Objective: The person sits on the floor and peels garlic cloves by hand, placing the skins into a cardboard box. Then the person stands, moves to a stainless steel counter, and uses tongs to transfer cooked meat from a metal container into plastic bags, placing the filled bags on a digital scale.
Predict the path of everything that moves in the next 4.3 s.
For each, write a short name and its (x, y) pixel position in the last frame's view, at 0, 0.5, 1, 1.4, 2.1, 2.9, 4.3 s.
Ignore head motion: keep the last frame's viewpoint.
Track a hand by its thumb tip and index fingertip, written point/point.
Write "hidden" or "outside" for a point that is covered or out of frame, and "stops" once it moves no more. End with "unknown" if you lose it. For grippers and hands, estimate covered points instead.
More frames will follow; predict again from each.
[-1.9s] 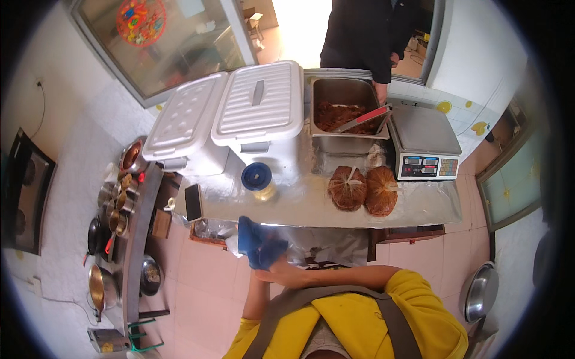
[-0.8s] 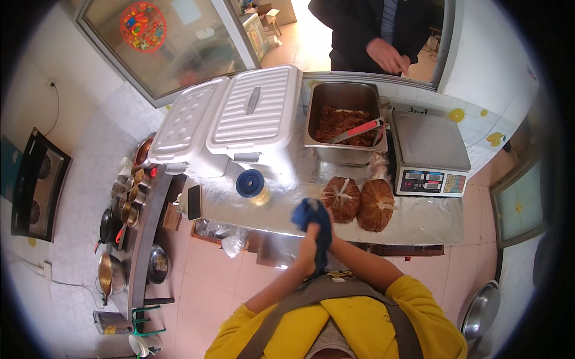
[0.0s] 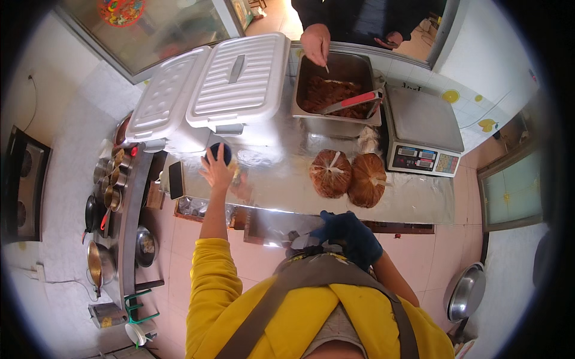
blue cleaning cloth: (350, 237) (353, 239) (351, 236) (343, 234) (341, 239) (342, 239) (286, 116)
clear jar with blue lid: (221, 159) (224, 167) (224, 167) (209, 167) (198, 161) hidden hidden
white plastic storage bin: (246, 130) (247, 134) (253, 149) (253, 154) (253, 154) (249, 173) (252, 183)
white ribbed bin lid with gray handle: (239, 74) (238, 73) (244, 91) (245, 96) (245, 96) (239, 115) (202, 145)
left hand: (234, 165)/(220, 145) (197, 113)/(202, 118) (205, 138)/(210, 145) (190, 165)/(205, 165) (186, 174)/(202, 170) (242, 171)/(239, 172) (165, 229)/(172, 211)
right hand: (346, 218)/(329, 219) (357, 216)/(337, 226) (345, 220)/(332, 226) (332, 227)/(324, 225) (337, 227)/(326, 227) (338, 221)/(324, 228) (298, 98)/(283, 97)

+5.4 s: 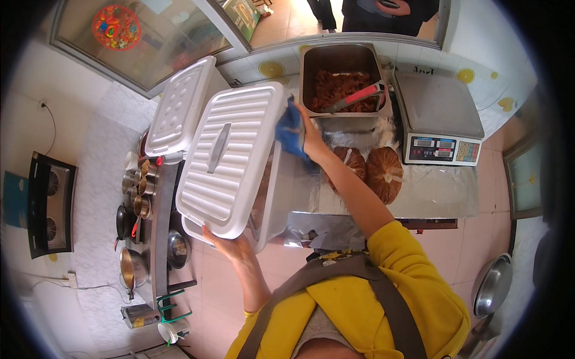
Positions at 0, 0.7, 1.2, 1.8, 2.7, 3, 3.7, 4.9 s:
blue cleaning cloth: (291, 131) (298, 140) (296, 156) (294, 174) (351, 231) (358, 232) (348, 227) (212, 215)
white plastic storage bin: (265, 188) (265, 188) (265, 188) (265, 188) (259, 187) (263, 157) (264, 129) (264, 129)
white ribbed bin lid with gray handle: (225, 153) (225, 153) (226, 152) (225, 149) (230, 147) (236, 112) (240, 81) (240, 81)
left hand: (201, 226)/(205, 209) (204, 225)/(208, 208) (204, 223)/(209, 205) (208, 219)/(213, 202) (245, 214)/(251, 212) (258, 165)/(262, 162) (262, 138)/(270, 136) (286, 227)/(286, 217)
right hand: (281, 129)/(290, 102) (291, 110)/(282, 112) (288, 126)/(284, 127) (288, 160)/(283, 156) (339, 222)/(331, 225) (350, 224)/(338, 225) (335, 226)/(320, 213) (354, 238)/(356, 238)

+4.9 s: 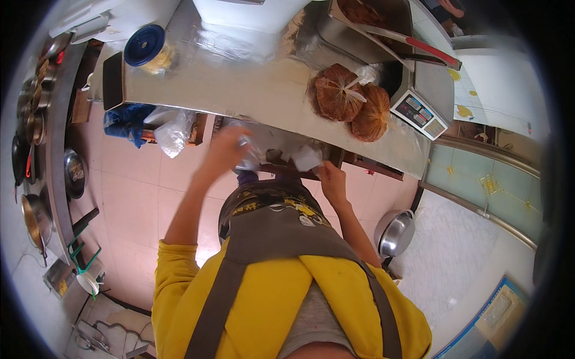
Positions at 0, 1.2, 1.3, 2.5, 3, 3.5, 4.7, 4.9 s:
clear plastic bag: (280, 154) (275, 147) (273, 150) (304, 154) (338, 171) (342, 172) (337, 168) (331, 160)
left hand: (244, 144)/(245, 130) (243, 150)/(243, 150) (244, 156)/(243, 156) (286, 189)/(297, 185) (337, 205)/(348, 198) (338, 199)/(346, 193) (330, 180)/(331, 175) (337, 170)/(332, 168)
right hand: (319, 167)/(320, 168) (303, 170)/(310, 158) (290, 175)/(298, 155) (324, 127)/(311, 129) (350, 144)/(339, 155) (353, 167)/(344, 163) (348, 161)/(345, 162) (343, 173)/(343, 167)

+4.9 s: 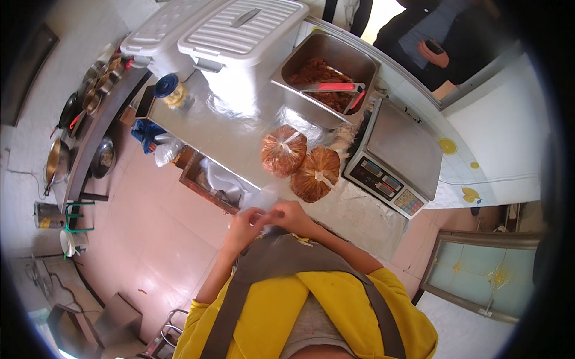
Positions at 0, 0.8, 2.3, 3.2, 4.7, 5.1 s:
clear plastic bag: (261, 205) (263, 210) (256, 211) (265, 208) (229, 211) (225, 206)
tied bag of cooked meat: (283, 151) (283, 151) (283, 151) (283, 151) (283, 151) (377, 154)
left hand: (263, 215)/(262, 213) (247, 218)/(246, 220) (265, 227)/(262, 227) (243, 218)/(238, 217) (202, 224)/(201, 222) (198, 219)/(196, 216)
right hand: (267, 219)/(273, 216) (288, 207)/(298, 201) (266, 235)/(272, 233) (289, 205)/(297, 208) (288, 140)/(293, 139) (404, 129)/(398, 133)

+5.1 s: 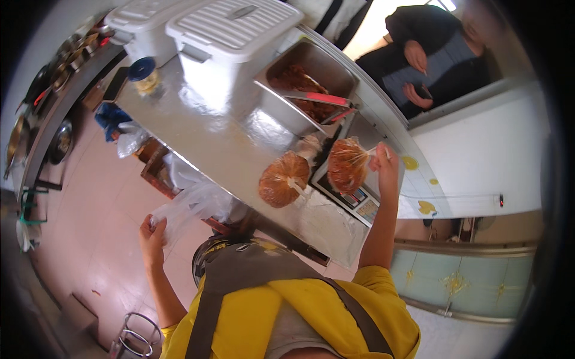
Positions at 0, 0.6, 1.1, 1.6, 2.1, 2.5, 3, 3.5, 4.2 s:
clear plastic bag: (190, 207) (189, 208) (184, 202) (217, 203) (245, 192) (282, 200) (291, 191) (294, 187) (292, 172)
tied bag of cooked meat: (348, 165) (383, 166) stops
tied bag of cooked meat: (284, 180) (284, 180) (267, 169) (249, 144) stops
red-handled metal tongs: (318, 99) (318, 99) (318, 99) (318, 99) (318, 99) (318, 99) (330, 78) (336, 90) (344, 97)
left hand: (162, 219)/(159, 216) (166, 209)/(165, 203) (159, 206)/(157, 201) (209, 189)/(204, 181) (218, 184)/(221, 169) (241, 189)/(256, 178) (258, 189)/(268, 168) (264, 183)/(274, 163) (263, 173)/(272, 148)
right hand: (378, 145)/(370, 148) (331, 188)/(346, 162) (280, 143)/(280, 154) (229, 196)/(226, 192) (269, 225)/(258, 216) (305, 151)/(292, 133) (349, 74)/(336, 65) (348, 88)/(346, 83) (371, 105)/(368, 98)

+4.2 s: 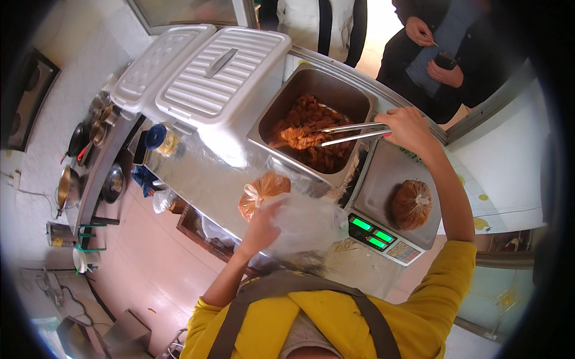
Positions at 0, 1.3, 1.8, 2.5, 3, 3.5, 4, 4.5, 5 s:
red-handled metal tongs: (350, 133) (328, 219) (334, 185) (336, 190) (341, 222) (366, 178) (348, 145) (351, 151) (362, 147)
left hand: (274, 228)/(282, 202) (276, 228)/(276, 201) (267, 234)/(262, 205) (268, 234)/(265, 205) (274, 235)/(270, 205) stops
right hand: (388, 133)/(382, 125) (365, 215)/(356, 203) (349, 228)/(358, 220) (336, 233)/(344, 228) (391, 233)/(387, 221) (416, 180)/(412, 168) (371, 145)/(366, 134) (384, 158)/(385, 148) (396, 170)/(401, 161)

